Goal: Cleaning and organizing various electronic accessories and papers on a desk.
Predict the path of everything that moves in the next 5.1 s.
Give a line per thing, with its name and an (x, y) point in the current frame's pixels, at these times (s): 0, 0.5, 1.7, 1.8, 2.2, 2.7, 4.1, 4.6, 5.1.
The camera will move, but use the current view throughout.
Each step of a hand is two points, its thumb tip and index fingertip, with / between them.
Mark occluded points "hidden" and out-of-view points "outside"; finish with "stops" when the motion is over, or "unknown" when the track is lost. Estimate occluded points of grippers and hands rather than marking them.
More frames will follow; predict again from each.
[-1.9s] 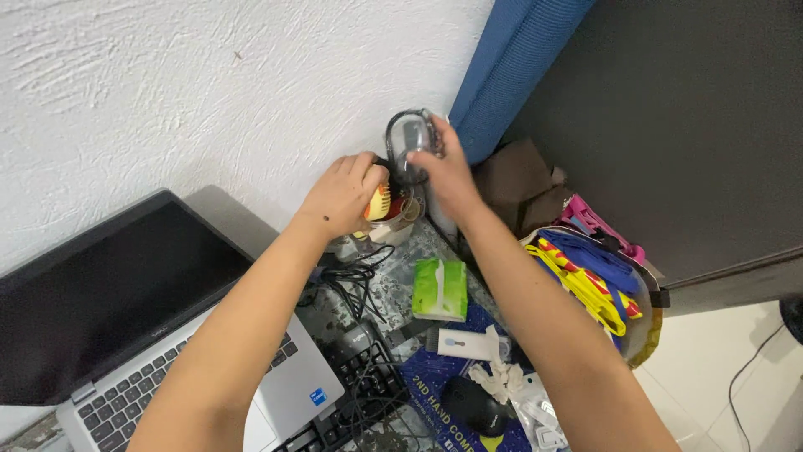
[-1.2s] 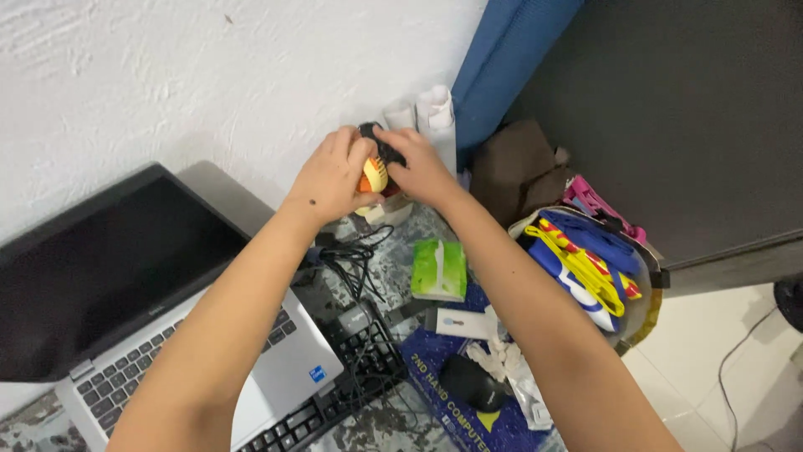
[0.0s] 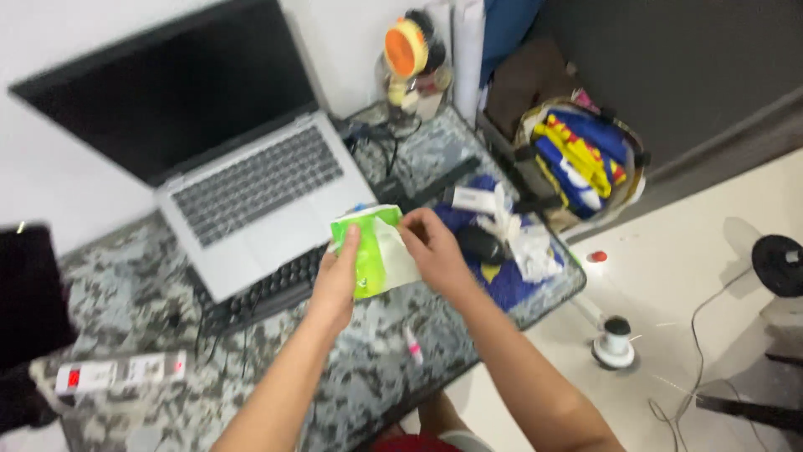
green tissue pack: (373, 251) (294, 351) (224, 400) (200, 414) (197, 441) stops
white tissue: (398, 251) (342, 343) (521, 264) (524, 263) (544, 272) (442, 416) (288, 419) (295, 304) hidden
white plastic accessory pouch: (533, 252) (533, 252) (533, 252) (531, 250) (543, 262) (441, 316) (226, 372) (281, 343) (388, 218)
left hand: (352, 230)/(363, 225) (267, 340)/(293, 331) (189, 407)/(185, 413) (169, 423)/(153, 444) (204, 412)/(146, 429) (397, 336)/(412, 298) (214, 367)/(236, 346) (276, 329)/(312, 306) (360, 207)/(391, 204)
right hand: (398, 235)/(403, 225) (361, 319)/(339, 300) (499, 276)/(519, 242) (509, 283)/(529, 236) (539, 284)/(551, 258) (462, 336)/(455, 325) (348, 352)/(314, 367) (305, 357)/(288, 318) (413, 210)/(412, 177)

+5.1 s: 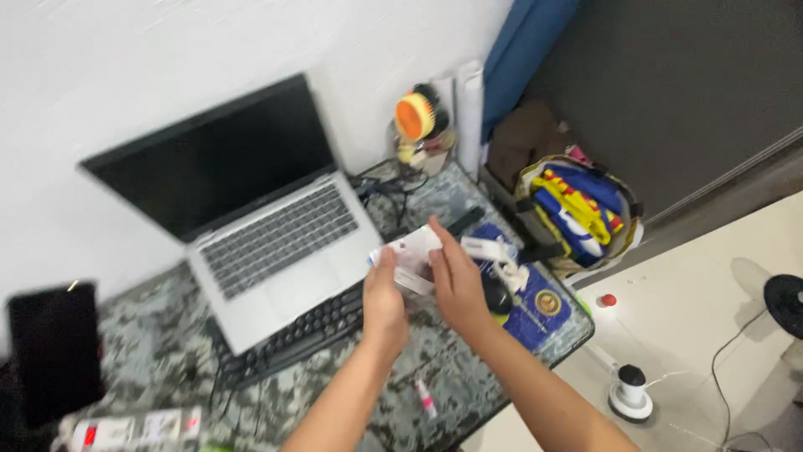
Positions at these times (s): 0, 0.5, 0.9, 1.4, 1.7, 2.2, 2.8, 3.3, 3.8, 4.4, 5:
black mouse wrapped in cord: (433, 105) (433, 105) (433, 105) (432, 102) (431, 98) (415, 106) (416, 90) (406, 99) stops
orange and yellow mini fan: (414, 117) (417, 116) (417, 124) (417, 134) (419, 129) (412, 137) (408, 135) stops
white tissue: hidden hidden hidden hidden hidden hidden (483, 135) (503, 261) (483, 298) (456, 346) (456, 346)
white plastic accessory pouch: (412, 260) (491, 103) (458, 71) (457, 65) (452, 102) (439, 112) stops
black keyboard: (320, 326) (320, 326) (320, 326) (320, 326) (320, 326) (320, 326) (320, 326) (320, 326) (320, 326) (320, 326) (307, 340)
left hand: (385, 250)/(412, 247) (445, 100)/(431, 89) (434, 142)/(425, 91) (431, 106)/(434, 85) (426, 92)/(430, 71) (424, 108)/(418, 86) (445, 108)/(443, 69) (441, 231)/(444, 211) (413, 416)/(413, 399) (278, 414)/(271, 405) (253, 389)/(210, 373)
right hand: (434, 252)/(431, 222) (489, 119)/(489, 119) (459, 82)/(462, 79) (452, 77)/(461, 78) (443, 109)/(454, 100) (428, 136)/(443, 124) (502, 118)/(488, 119) (497, 268)/(497, 257) (458, 351)/(446, 336) (390, 384)/(367, 376) (412, 287)/(406, 258)

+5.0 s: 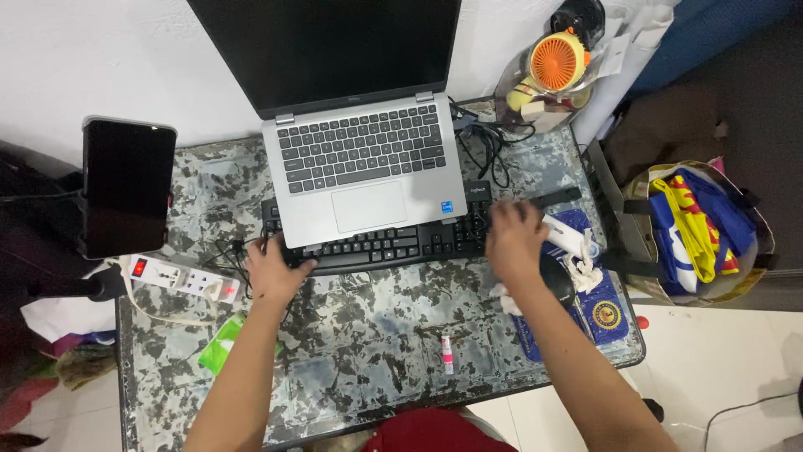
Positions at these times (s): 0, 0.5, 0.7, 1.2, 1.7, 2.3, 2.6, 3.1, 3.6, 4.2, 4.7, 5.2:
green tissue pack: (223, 345) (223, 345) (223, 345) (223, 345) (223, 345) (223, 345) (223, 345) (223, 345) (157, 394) (161, 367) stops
black keyboard: (376, 241) (377, 244) (384, 246) (386, 247) (399, 254) (413, 252) (415, 261) (390, 306) (376, 311) (356, 322) (374, 318) (374, 318)
white power strip: (183, 279) (183, 279) (183, 279) (183, 279) (188, 287) (174, 261) (181, 231) stops
small pink and white tube: (447, 354) (447, 354) (447, 354) (447, 354) (447, 354) (447, 354) (447, 354) (447, 354) (447, 354) (447, 354) (514, 332) (531, 275)
thin black USB cable: (235, 260) (235, 260) (235, 260) (235, 260) (235, 260) (235, 260) (235, 260) (235, 260) (235, 260) (235, 260) (240, 322) (308, 271)
left hand: (310, 264)/(277, 233) (319, 291)/(305, 267) (316, 309)/(312, 291) (277, 329)/(278, 324) (211, 286)/(214, 290) (188, 242)/(156, 252) (180, 206)/(166, 223) (201, 281)/(181, 278) (196, 403)/(158, 385) (282, 374)/(271, 359) (292, 323)/(286, 318) (295, 286)/(291, 281)
right hand: (496, 235)/(502, 204) (481, 256)/(493, 233) (492, 243)/(498, 234) (490, 222)/(498, 212) (515, 228)/(512, 225) (534, 219)/(523, 232) (536, 222)/(523, 229) (511, 267)/(502, 273) (495, 301)/(494, 292) (460, 343)/(471, 328) (506, 344)/(511, 336) (534, 261)/(533, 257)

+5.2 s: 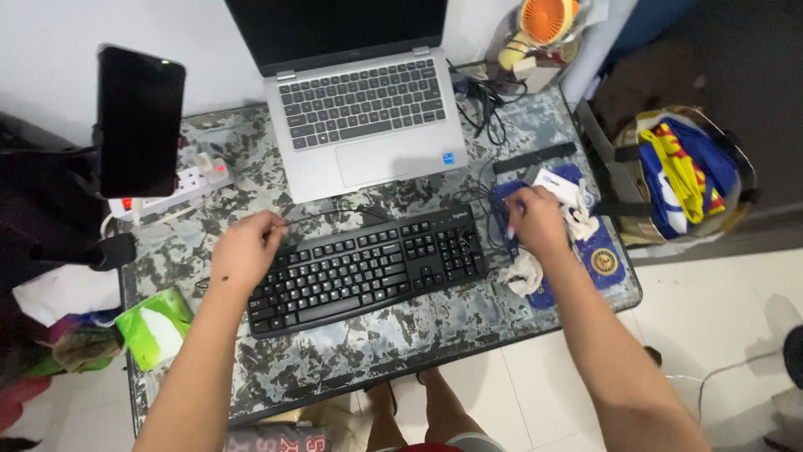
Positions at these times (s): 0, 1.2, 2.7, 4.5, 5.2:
small pink and white tube: (512, 221) (490, 232) stops
thin black USB cable: (295, 222) (160, 327) (177, 297) outside outside
left hand: (282, 229)/(278, 226) (161, 300)/(167, 303) (223, 301)/(212, 301) outside outside
right hand: (514, 206)/(513, 202) (250, 305)/(237, 288) (226, 280)/(242, 279) (220, 316)/(225, 306) (212, 427)/(210, 413)

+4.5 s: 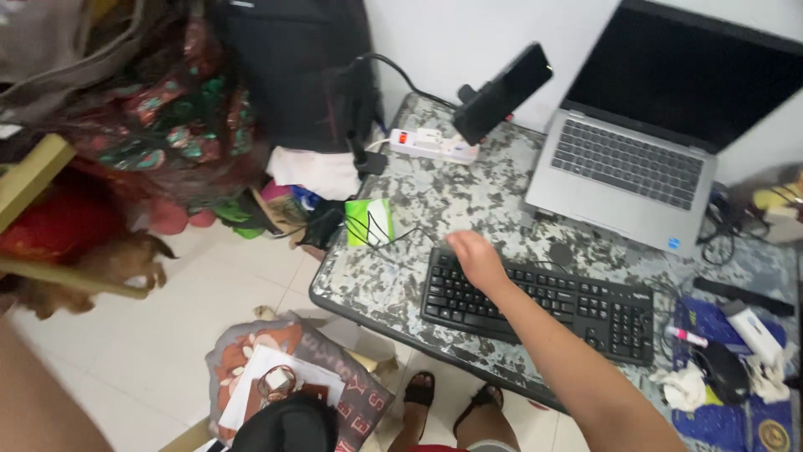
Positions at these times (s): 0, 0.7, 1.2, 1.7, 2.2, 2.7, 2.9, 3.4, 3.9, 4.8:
thin black USB cable: (370, 232) (243, 339) (369, 273) (360, 271) (344, 276) (383, 245) (378, 240) (334, 263) (322, 235) (349, 227)
left hand: outside outside/(20, 323) (359, 286)/(363, 289) (301, 274)/(301, 276) (237, 286)/(234, 285) (286, 250)/(286, 243) (251, 254)/(245, 245) (327, 271)/(337, 264) (271, 266)/(291, 261) (324, 234)/(346, 222)
right hand: (448, 246)/(448, 243) (389, 318)/(386, 309) (395, 282)/(380, 270) (417, 250)/(417, 254) (508, 229)/(512, 229) (330, 273)/(323, 245) (337, 270)/(342, 273) (329, 254)/(337, 262) (360, 233)/(365, 248) (339, 262)/(341, 273)

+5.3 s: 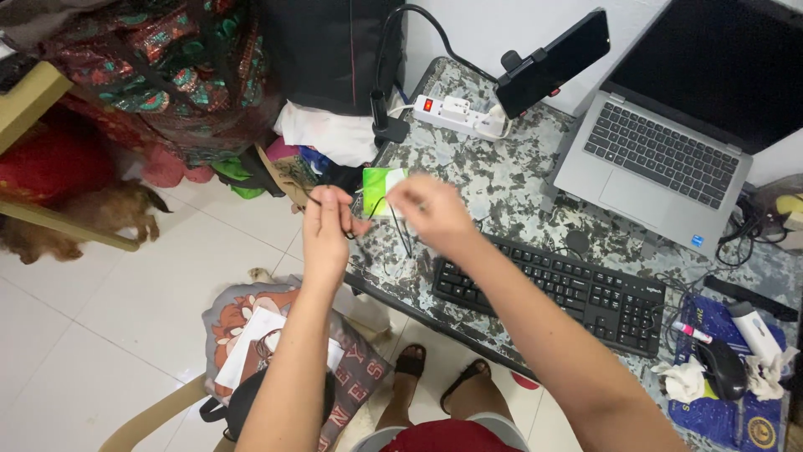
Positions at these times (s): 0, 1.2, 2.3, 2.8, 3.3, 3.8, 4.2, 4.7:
thin black USB cable: (383, 211) (409, 210) (475, 190) (448, 185) (455, 214) (460, 200) (462, 183) (448, 215)
left hand: (328, 192)/(347, 203) (392, 215)/(391, 219) (460, 199)/(468, 202) (449, 188)/(464, 190) (450, 203)/(441, 200) (445, 194)/(439, 198) (452, 197)/(448, 190) (445, 194)/(446, 198)
right hand: (391, 200)/(390, 200) (425, 206)/(428, 206) (493, 195)/(500, 176) (472, 231)/(467, 213) (470, 222)/(473, 213) (464, 221)/(478, 209) (481, 202)/(471, 202) (501, 188)/(481, 186)

